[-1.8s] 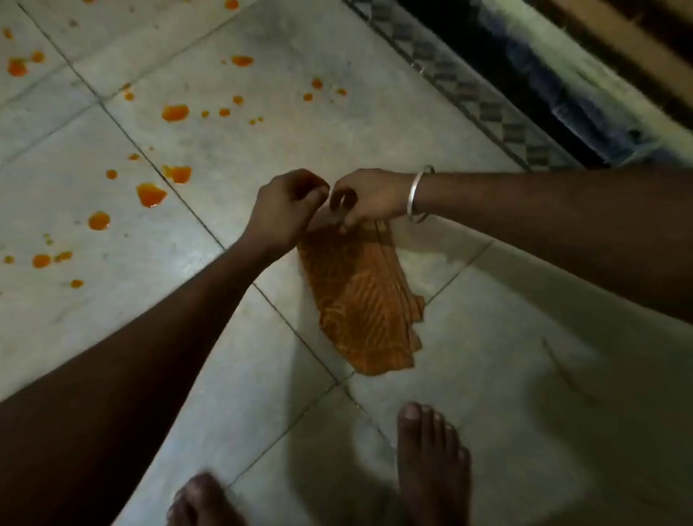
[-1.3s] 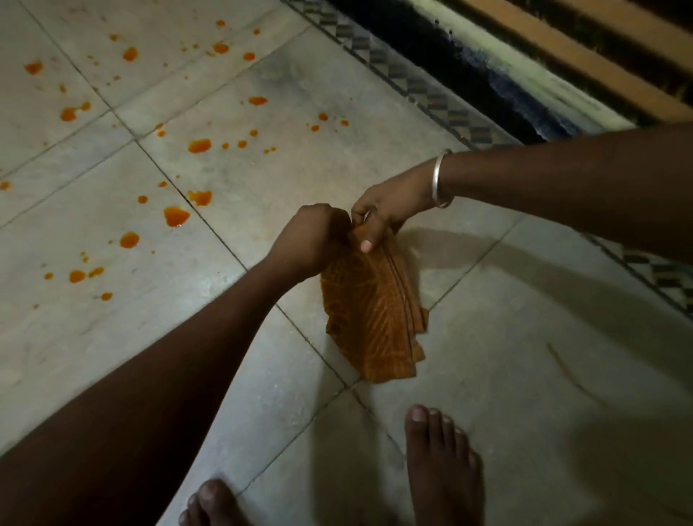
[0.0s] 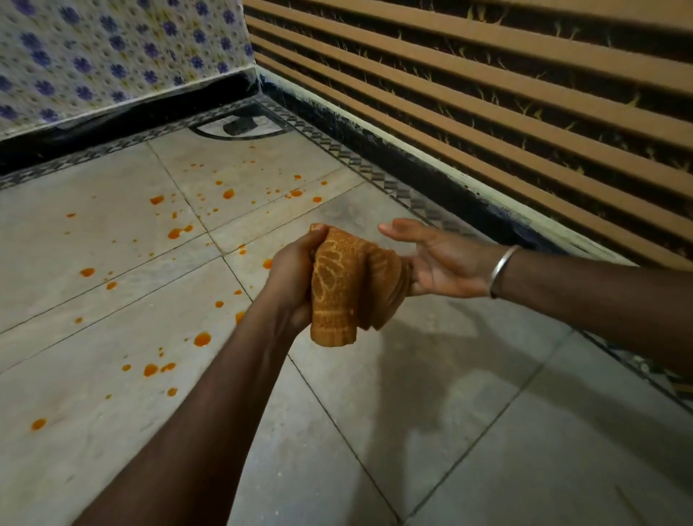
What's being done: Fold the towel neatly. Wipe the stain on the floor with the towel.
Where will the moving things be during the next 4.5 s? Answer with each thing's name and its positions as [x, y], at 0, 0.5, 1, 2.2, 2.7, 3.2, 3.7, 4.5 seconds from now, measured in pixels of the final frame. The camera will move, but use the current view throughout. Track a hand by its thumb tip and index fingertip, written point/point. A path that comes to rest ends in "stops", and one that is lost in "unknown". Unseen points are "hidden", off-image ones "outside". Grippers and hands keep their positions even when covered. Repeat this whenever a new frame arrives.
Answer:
orange patterned towel: [353, 282] [358, 160] [349, 216] [356, 208] [352, 220] [385, 311] [388, 272] [382, 229]
left hand: [327, 226]/[343, 238] [302, 180]/[311, 136] [293, 191]/[307, 172] [342, 204]/[306, 157] [331, 218]/[346, 188] [367, 291]/[365, 288] [373, 251]/[369, 248] [402, 235]/[395, 214]
right hand: [386, 239]/[389, 222] [388, 163]/[448, 60] [380, 182]/[359, 168] [371, 169]/[352, 160] [360, 215]/[349, 177] [401, 308]/[392, 294] [399, 274]/[400, 268] [414, 246]/[420, 228]

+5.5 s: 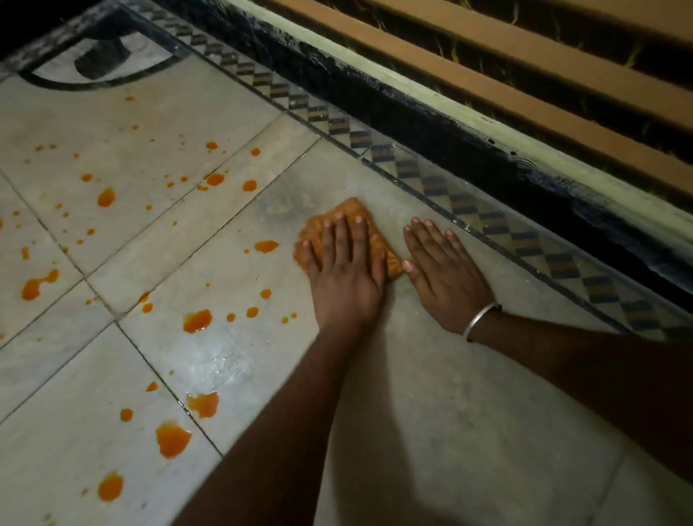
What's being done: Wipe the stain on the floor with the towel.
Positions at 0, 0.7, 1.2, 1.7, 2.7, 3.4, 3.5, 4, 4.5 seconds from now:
orange patterned towel: [348, 246] [374, 303] [359, 366] [301, 331] [302, 343] [306, 396] [316, 409] [235, 427] [217, 390]
left hand: [380, 254]/[354, 219] [427, 328]/[383, 268] [353, 344]/[347, 339] [335, 327]/[315, 286] [337, 337]/[303, 299] [335, 412]/[314, 374] [337, 426]/[325, 392] [176, 408]/[127, 394] [246, 381]/[216, 340]
right hand: [408, 262]/[411, 230] [412, 266]/[412, 234] [421, 293]/[416, 265] [346, 322]/[343, 275] [346, 324]/[352, 284] [348, 323]/[351, 287] [346, 326]/[352, 291] [304, 364]/[304, 323] [308, 386]/[298, 336]

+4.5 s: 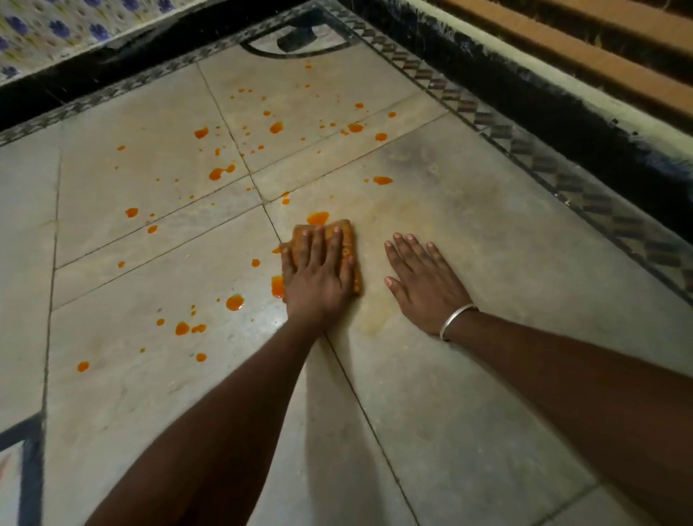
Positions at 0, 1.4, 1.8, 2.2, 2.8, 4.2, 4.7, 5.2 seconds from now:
orange patterned towel: [324, 260] [336, 301] [290, 293] [196, 133] [242, 86] [372, 160] [373, 165] [374, 167]
left hand: [347, 259]/[333, 227] [372, 327]/[352, 290] [276, 263]/[281, 258] [192, 99]/[205, 90] [213, 70]/[208, 25] [405, 161]/[389, 138] [408, 168]/[390, 141] [406, 167]/[385, 144]
right hand: [391, 278]/[392, 245] [400, 277]/[392, 243] [378, 257]/[375, 228] [279, 134]/[286, 82] [200, 54]/[232, 60] [424, 174]/[429, 151] stops

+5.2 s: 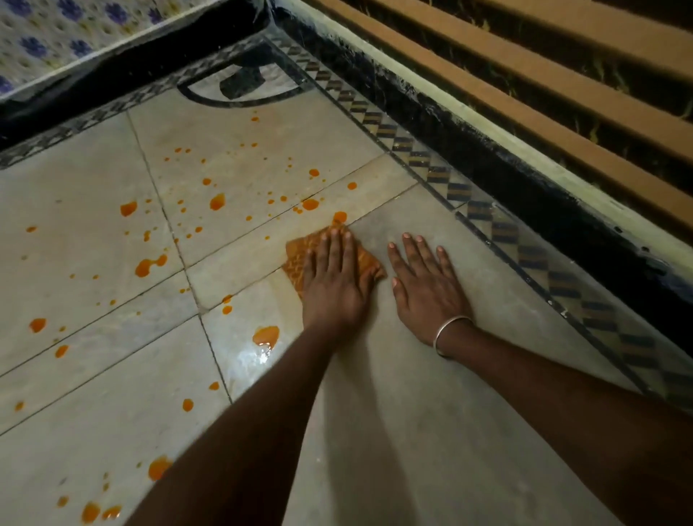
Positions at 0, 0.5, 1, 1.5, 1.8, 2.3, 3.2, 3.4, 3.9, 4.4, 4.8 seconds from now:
orange patterned towel: [330, 266] [337, 324] [286, 335] [237, 301] [267, 330] [271, 354] [246, 332] [265, 376] [262, 471] [242, 450] [225, 475]
left hand: [369, 267]/[343, 234] [367, 321]/[359, 308] [236, 301]/[224, 283] [273, 298]/[248, 267] [310, 324]/[278, 291] [315, 366]/[290, 323] [285, 329]/[262, 296] [295, 375]/[276, 337] [201, 423]/[241, 433] [271, 422]/[239, 389] [265, 450]/[228, 411]
right hand: [395, 280]/[396, 243] [396, 279]/[395, 244] [342, 301]/[335, 265] [332, 311]/[328, 274] [333, 311]/[329, 274] [334, 313]/[330, 276] [334, 310]/[330, 278] [340, 312]/[337, 279] [318, 354]/[313, 315] [274, 396]/[259, 355] [275, 394]/[260, 354]

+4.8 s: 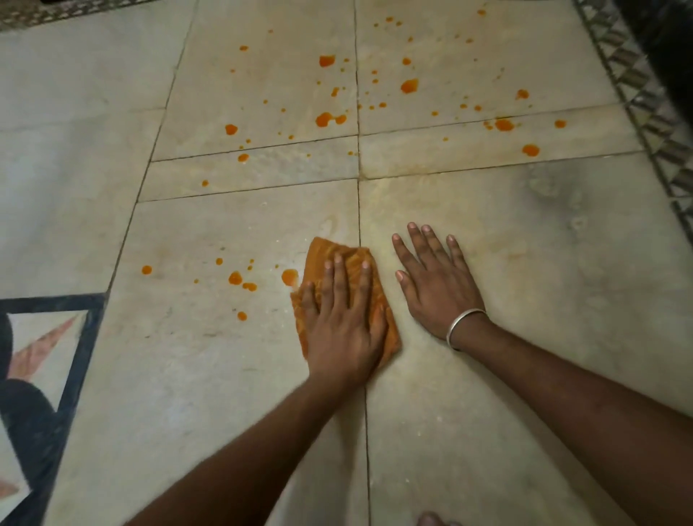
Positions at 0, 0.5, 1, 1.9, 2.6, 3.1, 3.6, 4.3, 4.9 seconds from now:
orange patterned towel: [344, 306] [328, 287] [301, 268] [339, 313] [295, 319] [251, 306] [211, 313] [208, 331] [196, 322]
left hand: [382, 306]/[364, 262] [363, 287]/[343, 248] [331, 264]/[314, 228] [383, 311]/[354, 268] [286, 286]/[295, 291] [254, 284]/[249, 254] [238, 289]/[213, 265] [231, 296]/[198, 280] [221, 288]/[186, 272]
right hand: [402, 272]/[401, 236] [407, 272]/[406, 235] [406, 271]/[405, 235] [393, 279]/[405, 235] [365, 274]/[368, 234] [307, 275]/[309, 239] [310, 277]/[314, 240] stops

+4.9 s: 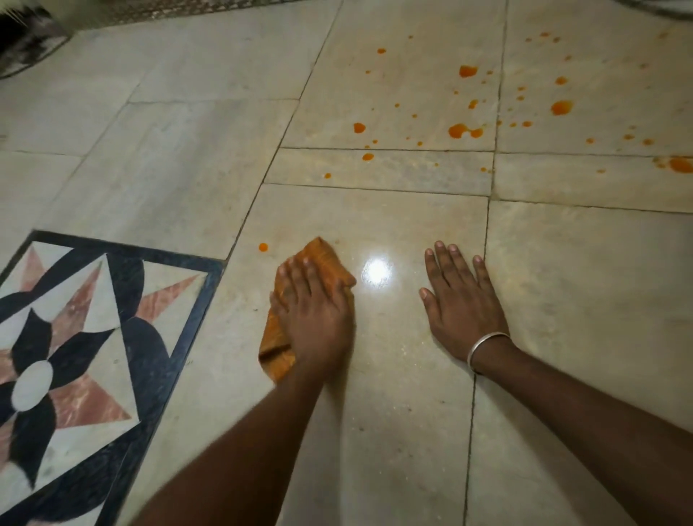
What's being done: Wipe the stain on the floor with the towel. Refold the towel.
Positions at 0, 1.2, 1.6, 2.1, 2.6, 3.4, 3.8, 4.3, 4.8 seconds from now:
orange patterned towel: [306, 308] [335, 254] [314, 250] [272, 246] [236, 239] [260, 285] [219, 278] [291, 230] [311, 146]
left hand: [337, 281]/[305, 258] [304, 207]/[347, 218] [294, 209]/[327, 213] [200, 214]/[198, 228] [263, 224]/[244, 209] [299, 271]/[272, 251] [244, 266]/[230, 254] [259, 189]/[277, 192] [319, 214]/[316, 191]
right hand: [428, 290]/[434, 255] [412, 240]/[420, 212] [358, 253]/[368, 217] [326, 245]/[326, 214] [330, 250]/[331, 220] [329, 250]/[331, 220] [330, 249]/[330, 220] [310, 190]/[324, 243] [313, 98]/[308, 108]

